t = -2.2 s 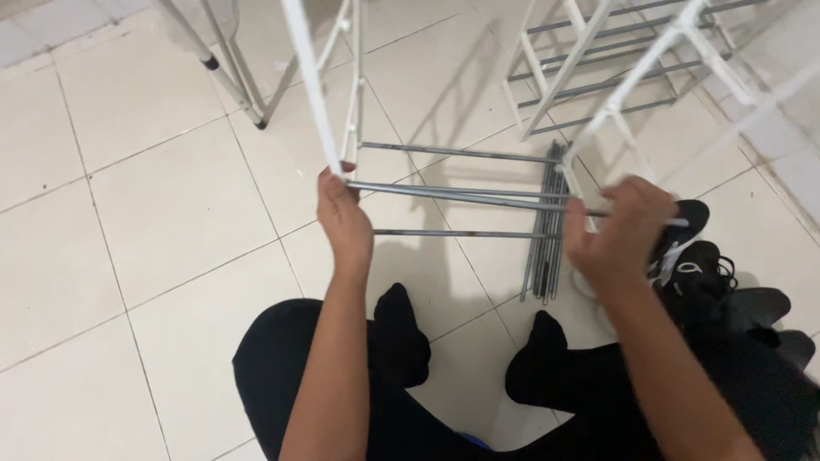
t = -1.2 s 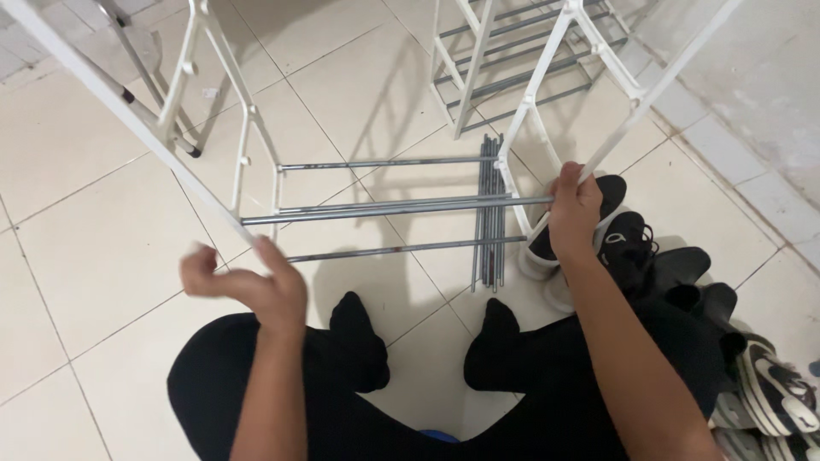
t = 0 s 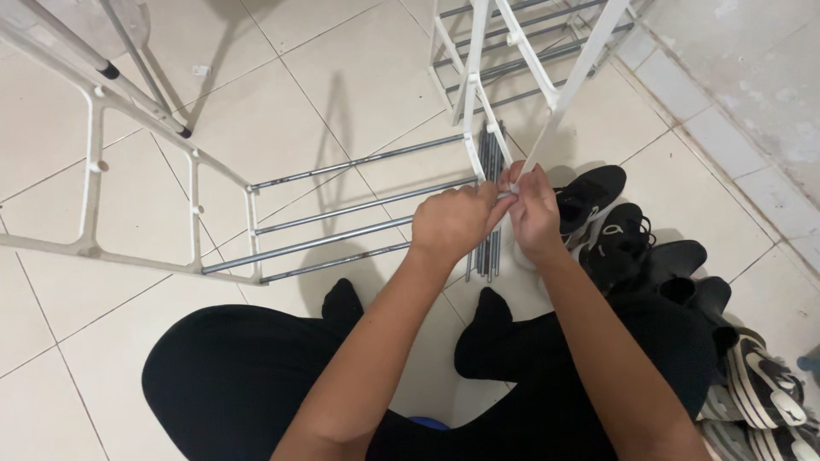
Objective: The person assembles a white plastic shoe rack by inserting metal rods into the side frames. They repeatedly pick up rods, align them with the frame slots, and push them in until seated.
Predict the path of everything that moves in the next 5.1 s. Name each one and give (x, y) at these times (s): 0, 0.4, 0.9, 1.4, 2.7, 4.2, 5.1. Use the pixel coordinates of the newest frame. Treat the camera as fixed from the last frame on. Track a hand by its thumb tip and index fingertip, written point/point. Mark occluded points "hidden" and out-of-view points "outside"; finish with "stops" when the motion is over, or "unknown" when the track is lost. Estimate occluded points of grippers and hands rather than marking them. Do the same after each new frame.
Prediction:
white shoe rack with metal rods: (365, 205) (375, 213) (360, 211) (374, 206) (390, 191) (361, 182) (360, 188)
gray metal rod: (361, 232) (371, 240) (360, 240) (384, 239) (392, 223) (365, 212) (365, 210)
left hand: (511, 200)/(480, 205) (506, 197)/(478, 200) (491, 194)/(483, 194) (434, 229)/(394, 218) (403, 227)/(366, 241) (363, 216)/(344, 219) (436, 242)/(435, 235)
right hand: (530, 174)/(515, 180) (524, 177)/(506, 184) (503, 184)/(505, 179) (526, 178)/(527, 183) (527, 166)/(547, 158) (455, 182)/(459, 175) (468, 238)/(477, 245)

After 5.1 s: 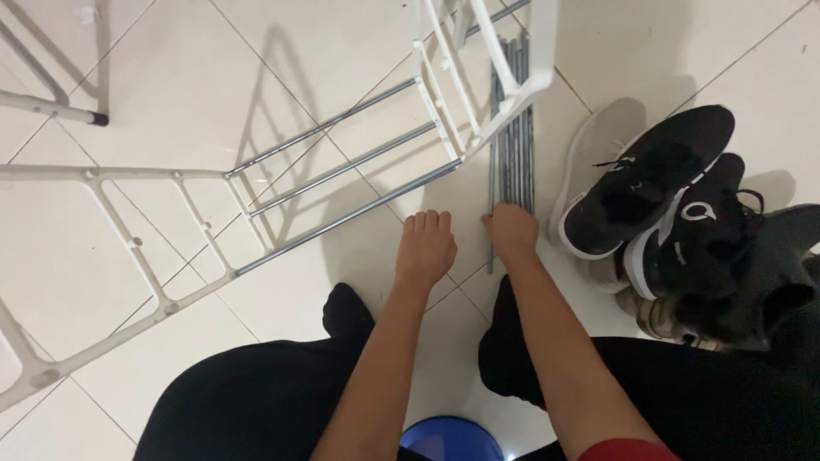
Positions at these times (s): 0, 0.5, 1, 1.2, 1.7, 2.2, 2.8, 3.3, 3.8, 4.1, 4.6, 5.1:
white shoe rack with metal rods: (343, 168) (343, 168) (343, 168) (343, 168) (343, 168) (338, 183) (375, 184) (415, 198) (470, 193) (473, 204) (481, 199) (492, 203)
gray metal rod: (352, 215) (352, 215) (352, 215) (352, 215) (352, 215) (352, 215) (391, 246) (411, 289) (444, 328) (445, 327) (450, 328) (464, 335)
gray metal rod: (495, 160) (560, 110) (481, 74) (352, 83) (430, 208) (438, 205) (439, 218) (411, 214) (508, 242) (516, 262) (499, 272) (520, 299)
left hand: (446, 237)/(443, 228) (459, 236)/(456, 219) (363, 219)/(326, 190) (271, 224)/(187, 193) (278, 247)/(276, 243) (278, 247)/(225, 221) (252, 238)/(236, 217) (242, 257)/(243, 241) (211, 251)/(186, 204) (223, 261)/(216, 218) (229, 261)/(220, 227) (230, 253)/(223, 224)
right hand: (486, 216)/(498, 222) (499, 198)/(509, 201) (499, 196)/(488, 189) (473, 192)/(488, 191) (430, 239)/(460, 228) (405, 222)/(411, 204) (407, 225)/(419, 218) (365, 232)/(363, 214) (385, 275)/(379, 251) (376, 292)/(369, 252) (362, 285)/(358, 265) (353, 304)/(389, 308)

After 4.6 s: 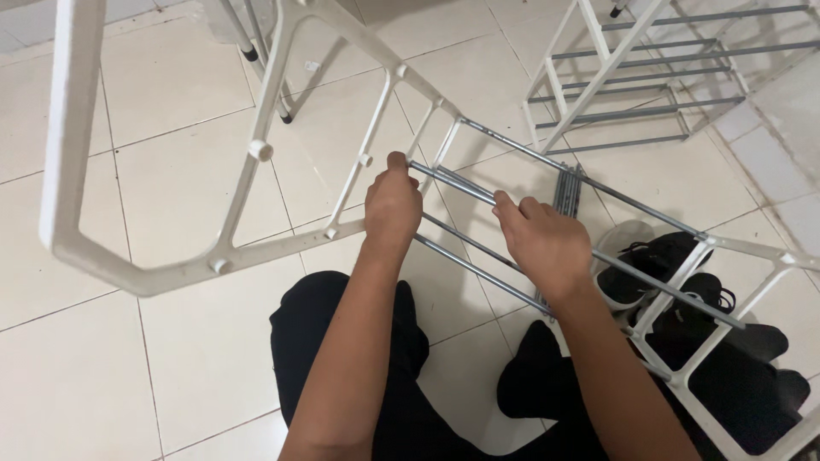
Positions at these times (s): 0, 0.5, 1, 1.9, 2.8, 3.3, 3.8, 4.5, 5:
gray metal rod: (570, 241) (586, 251) (577, 252) (588, 252) (571, 257) (570, 254) (577, 251) (576, 248) (574, 243)
left hand: (403, 189)/(403, 170) (408, 184)/(410, 167) (414, 193)/(415, 169) stops
right hand: (499, 211)/(503, 196) (501, 211)/(520, 219) (499, 210)/(506, 220) (475, 201)/(496, 204) (475, 190)/(482, 209) (470, 186)/(476, 201) (465, 184)/(473, 197) (457, 173)/(458, 195) (454, 174)/(459, 189)

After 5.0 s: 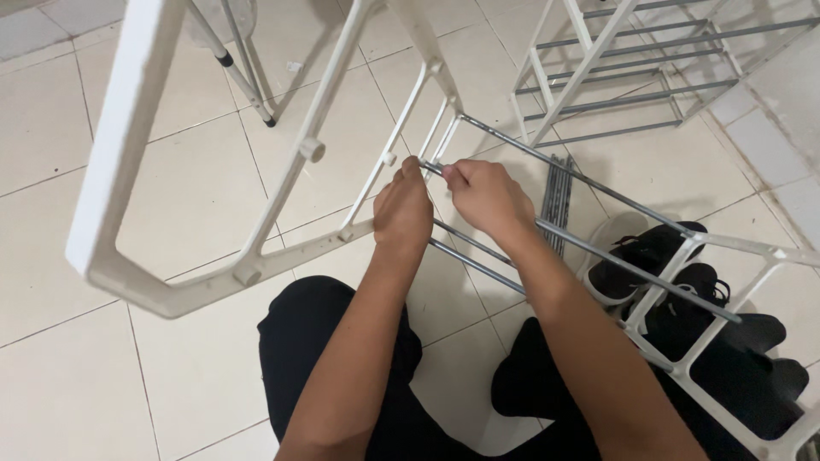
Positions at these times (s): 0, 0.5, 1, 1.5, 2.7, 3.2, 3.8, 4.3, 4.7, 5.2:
white shoe rack with metal rods: (545, 223) (547, 224) (551, 221) (542, 224) (513, 210) (483, 221) (491, 233) (490, 226) stops
gray metal rod: (515, 286) (509, 283) (513, 286) (511, 284) (510, 274) (471, 294) (493, 310) (490, 300) stops
gray metal rod: (573, 238) (579, 243) (570, 242) (564, 249) (513, 208) (483, 232) (498, 244) stops
left hand: (413, 189)/(411, 168) (411, 189)/(411, 167) (410, 190)/(412, 167) (412, 189)/(409, 169) (384, 195)/(375, 171) (571, 254)/(585, 216) (596, 242)/(595, 237) (598, 244)/(592, 242) (602, 241)/(591, 240) (603, 235)/(589, 235)
right hand: (449, 173)/(455, 187) (442, 184)/(464, 188) (445, 179)/(462, 188) (441, 168)/(450, 189) (646, 228)/(684, 224) (648, 211)/(661, 201) (660, 246)/(653, 239) (659, 238)/(651, 228) (655, 233)/(652, 234) (656, 231)/(648, 230)

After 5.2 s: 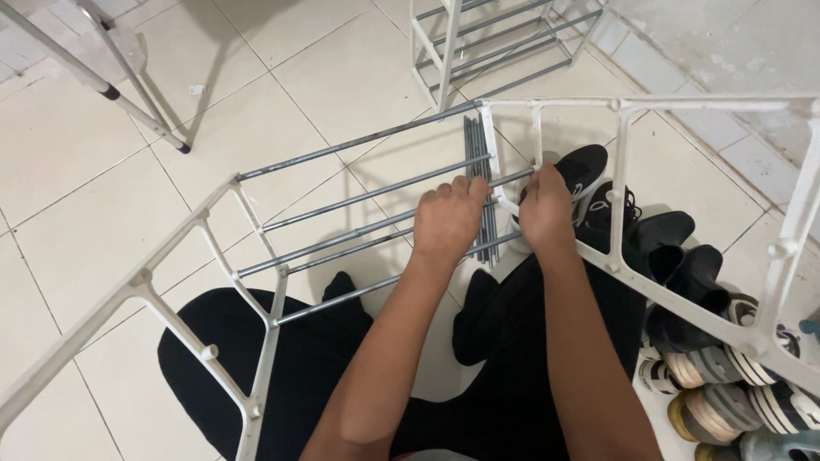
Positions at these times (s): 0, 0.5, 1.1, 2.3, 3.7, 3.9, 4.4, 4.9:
white shoe rack with metal rods: (382, 205) (378, 203) (378, 201) (381, 203) (351, 201) (346, 202) (346, 198) (348, 207)
gray metal rod: (401, 279) (397, 276) (398, 276) (399, 270) (363, 247) (357, 240) (352, 234) (359, 234)
gray metal rod: (386, 223) (381, 221) (382, 221) (380, 214) (348, 204) (342, 203) (336, 195) (340, 197)
left hand: (484, 193)/(471, 196) (482, 188)/(467, 192) (479, 189)/(467, 194) (419, 200)/(385, 202) (352, 201)/(327, 228) (345, 202)/(324, 227) (337, 194)/(319, 207) (345, 191)/(330, 183)
right hand: (537, 176)/(532, 177) (531, 167)/(528, 168) (501, 163)/(523, 168) (480, 167)/(524, 153) (417, 186)/(437, 160) (409, 191)/(428, 166) (396, 182)/(414, 153) (409, 208)/(410, 203)

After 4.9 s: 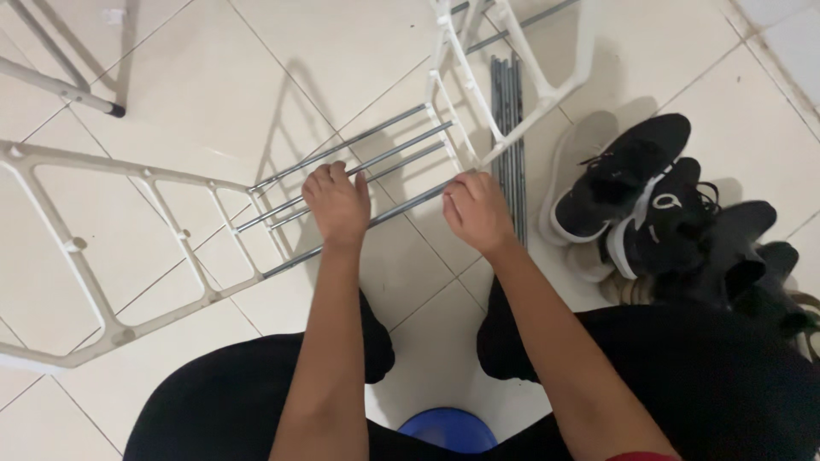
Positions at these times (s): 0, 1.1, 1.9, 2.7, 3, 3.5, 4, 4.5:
white shoe rack with metal rods: (352, 179) (352, 179) (352, 179) (352, 179) (352, 179) (364, 186) (379, 210) (398, 222)
gray metal rod: (374, 222) (374, 222) (374, 222) (374, 222) (374, 222) (374, 222) (385, 254) (399, 272)
gray metal rod: (346, 175) (346, 175) (346, 175) (346, 175) (346, 175) (346, 175) (366, 208) (384, 225)
gray metal rod: hidden (529, 141) (690, 105) (389, 212) (412, 220) (442, 213) (443, 250) (418, 243)
left hand: (361, 174)/(341, 164) (500, 219)/(497, 206) (502, 220)/(500, 209) (296, 228)/(209, 204) (299, 236)/(287, 239) (305, 240)/(261, 222) (299, 228)/(252, 224) (301, 242)/(264, 236)
right hand: (446, 199)/(447, 194) (523, 219)/(526, 215) (528, 191)/(539, 184) (457, 227)/(455, 218) (452, 225)/(452, 216) (424, 215)/(427, 197) (422, 250)/(431, 245) (407, 243)/(413, 230)

